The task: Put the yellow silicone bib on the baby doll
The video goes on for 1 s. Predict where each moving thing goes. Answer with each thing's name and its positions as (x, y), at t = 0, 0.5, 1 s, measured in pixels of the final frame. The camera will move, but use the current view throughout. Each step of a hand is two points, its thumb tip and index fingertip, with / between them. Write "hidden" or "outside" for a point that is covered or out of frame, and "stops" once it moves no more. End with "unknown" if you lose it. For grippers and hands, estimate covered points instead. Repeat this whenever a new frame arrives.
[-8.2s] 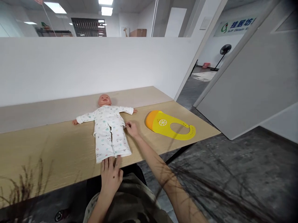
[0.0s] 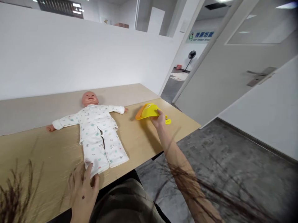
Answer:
yellow silicone bib: (150, 110) (103, 95) (94, 105)
right hand: (156, 110)/(155, 108) (120, 85)/(112, 80) (106, 88)/(96, 82)

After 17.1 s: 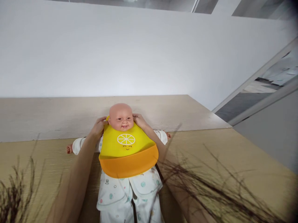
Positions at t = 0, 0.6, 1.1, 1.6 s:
yellow silicone bib: (127, 144) (123, 141) (122, 140) (123, 139)

